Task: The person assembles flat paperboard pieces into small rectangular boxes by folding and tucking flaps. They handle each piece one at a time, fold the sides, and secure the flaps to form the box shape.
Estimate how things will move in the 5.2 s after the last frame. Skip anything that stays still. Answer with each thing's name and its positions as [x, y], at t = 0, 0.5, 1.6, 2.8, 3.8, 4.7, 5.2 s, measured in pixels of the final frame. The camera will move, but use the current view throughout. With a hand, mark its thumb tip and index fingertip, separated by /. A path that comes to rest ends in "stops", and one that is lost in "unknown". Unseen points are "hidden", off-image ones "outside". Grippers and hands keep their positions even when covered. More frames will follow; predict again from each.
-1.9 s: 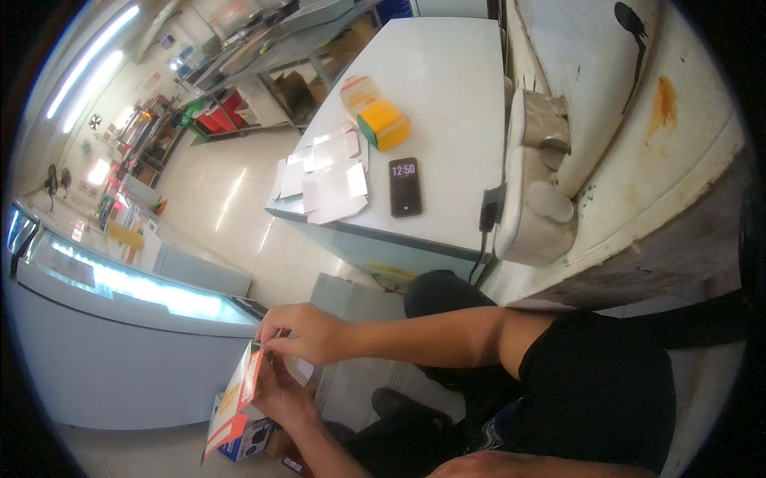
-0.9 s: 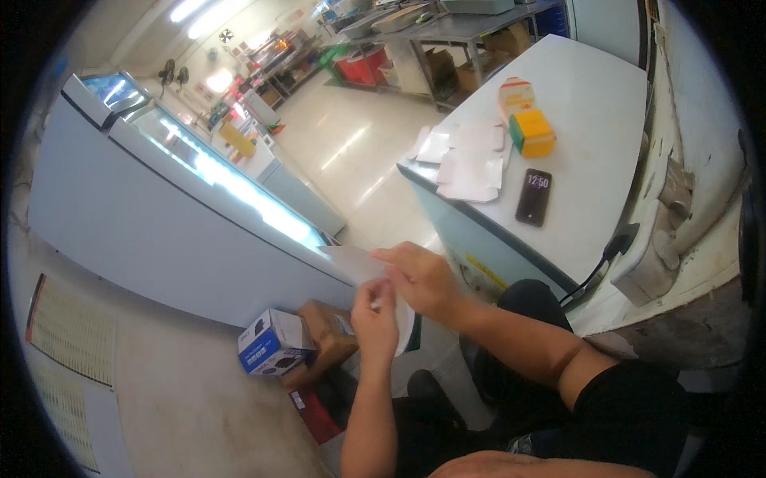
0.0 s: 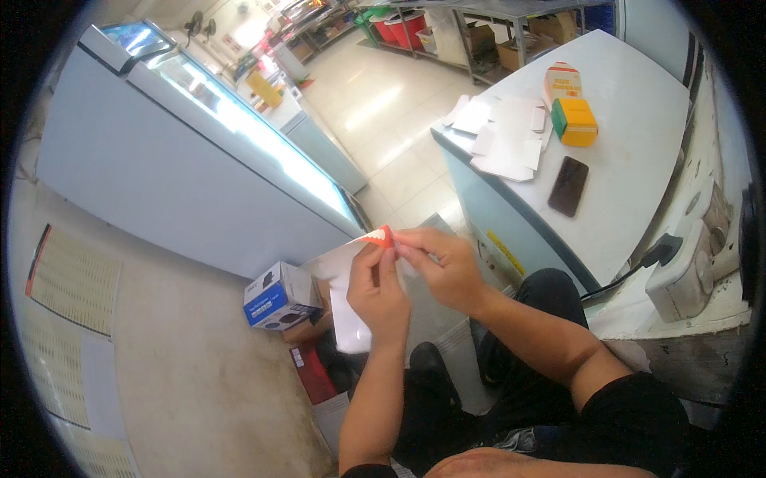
printed paperboard food box: [353, 277] [402, 277] [392, 256] [383, 188] [329, 230] [307, 294] [303, 245]
left hand: [389, 252]/[386, 246] [389, 255]/[383, 254] [394, 258]/[388, 248] [386, 271]/[390, 260] [392, 248]/[385, 249] [382, 254]/[377, 246] [377, 250]/[374, 246]
right hand: [404, 249]/[399, 240] [405, 250]/[399, 246] [401, 256]/[403, 230] [428, 204]/[426, 222] [410, 226]/[401, 225] [399, 252]/[394, 241] [405, 243]/[401, 239]

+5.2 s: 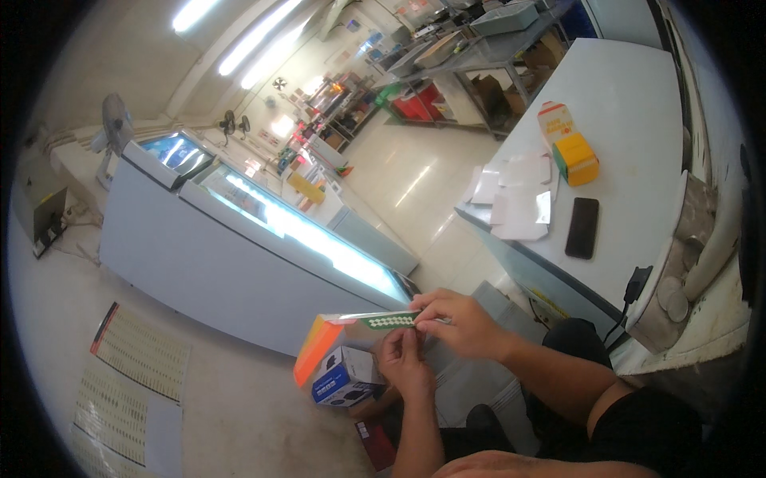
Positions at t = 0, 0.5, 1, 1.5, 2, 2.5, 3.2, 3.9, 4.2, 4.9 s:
printed paperboard food box: [345, 335] [359, 342] [352, 337] [357, 332] [403, 300] [420, 311] [411, 338] stops
left hand: [408, 332]/[406, 329] [414, 332]/[411, 331] [410, 335]/[406, 332] [409, 332]/[405, 328] [436, 337]/[427, 329] [449, 342]/[435, 329] [417, 333]/[416, 326] [421, 334]/[421, 332] [419, 334]/[411, 325] [421, 335]/[414, 324]
right hand: [424, 325]/[421, 322] [425, 320]/[421, 318] [422, 328]/[419, 326] [425, 330]/[426, 323] [435, 315]/[432, 281] [446, 300]/[442, 297] [427, 333]/[429, 326] [428, 322]/[427, 324] [426, 331]/[425, 332] [430, 333]/[424, 320]

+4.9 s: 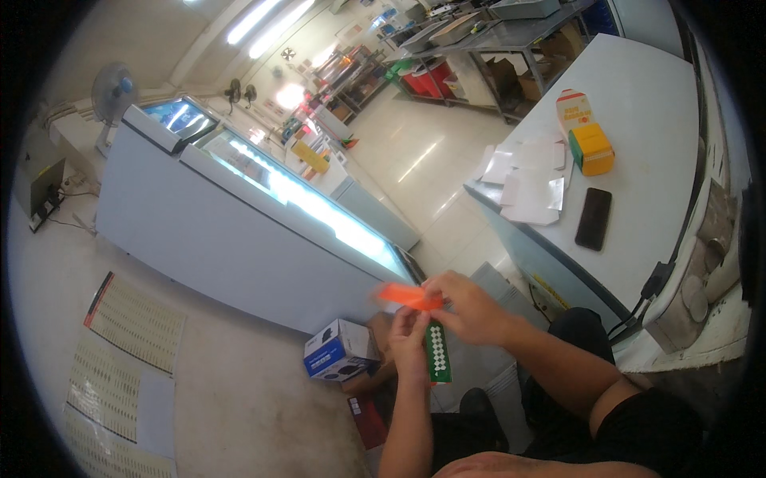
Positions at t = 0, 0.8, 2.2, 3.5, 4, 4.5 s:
printed paperboard food box: [415, 311] [431, 339] [436, 332] [445, 338] [436, 326] [419, 321]
left hand: [425, 313]/[419, 300] [407, 314]/[407, 307] [422, 310]/[422, 307] [425, 312]/[422, 310] [423, 310]/[420, 303] [417, 314]/[409, 304]

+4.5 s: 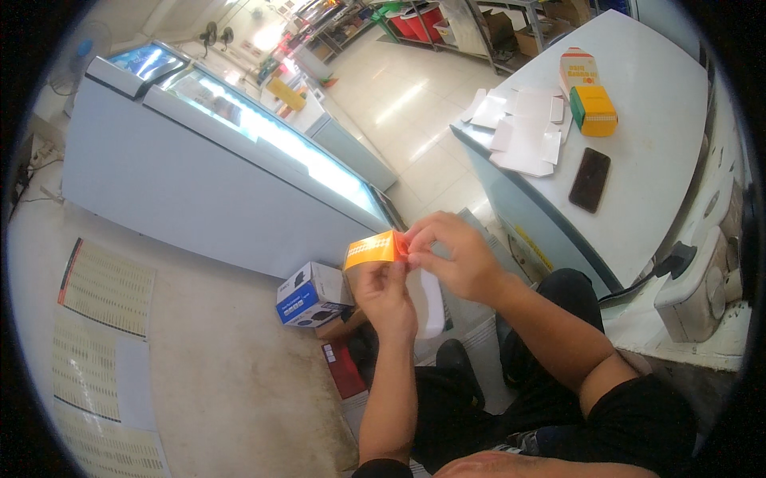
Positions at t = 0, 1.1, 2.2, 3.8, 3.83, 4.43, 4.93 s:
printed paperboard food box: [401, 269] [457, 245] [432, 311] [419, 265] [419, 263] [385, 270] [415, 277]
left hand: [398, 261]/[389, 249] [423, 286]/[429, 283] [386, 256]/[403, 257] [413, 268]/[399, 251] [420, 269]/[405, 249] [377, 274]/[377, 259] [400, 280]/[374, 252]
right hand: [418, 256]/[418, 251] [460, 197]/[471, 185] [418, 238]/[418, 249] [429, 261]/[430, 255] [428, 263]/[428, 255] [422, 288]/[414, 260] [451, 204]/[414, 224]

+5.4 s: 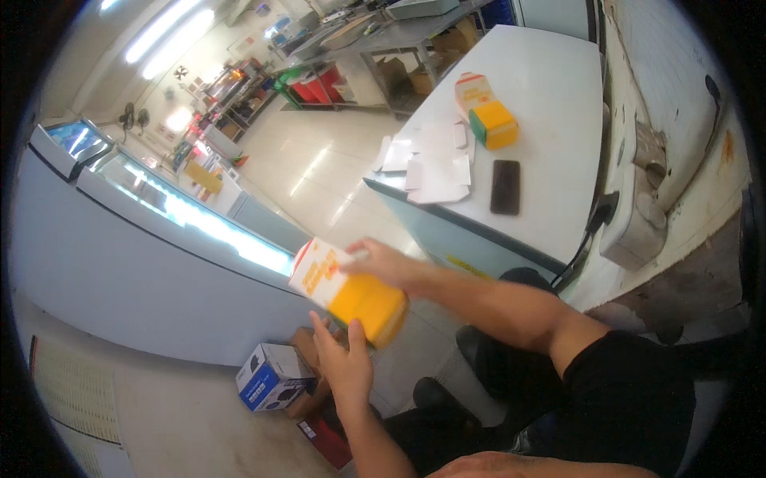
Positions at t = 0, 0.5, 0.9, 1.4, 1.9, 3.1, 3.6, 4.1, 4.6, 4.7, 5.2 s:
printed paperboard food box: [353, 293] [483, 101] [490, 117] stops
printed paperboard box blank: [439, 166] [439, 166] [439, 166] [439, 166] [443, 162] [369, 119] [363, 319] [342, 295] [382, 319] [379, 324] [351, 301]
left hand: [356, 323]/[313, 312] [353, 374]/[315, 347] [360, 367]/[329, 344] [362, 367]/[331, 342] [378, 360]/[350, 338] [350, 319]/[331, 305] [351, 332]/[351, 330] [355, 302]/[347, 299] [340, 311]/[339, 313] [352, 308]/[348, 307] [354, 309]/[353, 305]
right hand: [340, 265]/[347, 252] [485, 78]/[484, 79] [490, 99]/[492, 99] [476, 96]/[482, 90] [443, 205]/[445, 182] [390, 167]/[392, 165] [368, 303]/[363, 287] [366, 314]/[354, 298] [367, 300]/[362, 293] stops

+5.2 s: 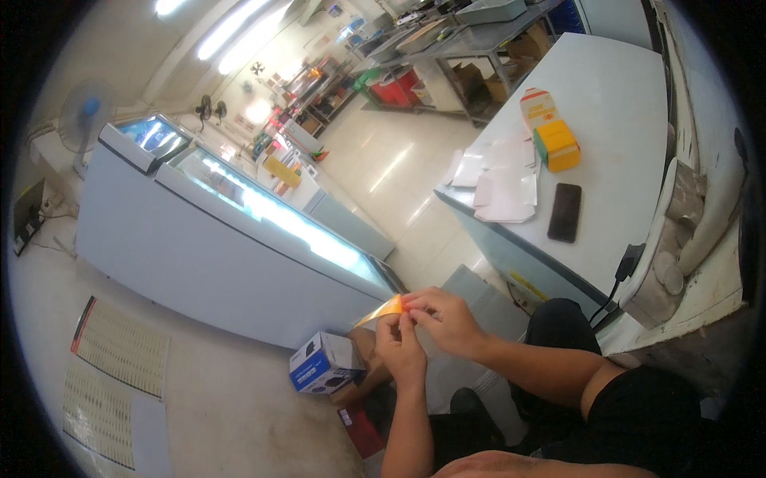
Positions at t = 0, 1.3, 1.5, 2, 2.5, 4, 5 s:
printed paperboard box blank: [395, 311] [415, 330] [389, 310] [396, 313] [396, 317] [374, 286] [388, 323]
left hand: [403, 316]/[403, 312] [399, 317]/[395, 314] [393, 320]/[388, 316] [399, 319]/[393, 314] [381, 321]/[377, 319] [409, 318]/[401, 310] [413, 321]/[406, 315]
right hand: [416, 311]/[409, 303] [412, 313]/[408, 309] [409, 317]/[406, 313] [413, 320]/[412, 314] [419, 330]/[414, 307] [413, 329]/[404, 294] [418, 318]/[410, 306]

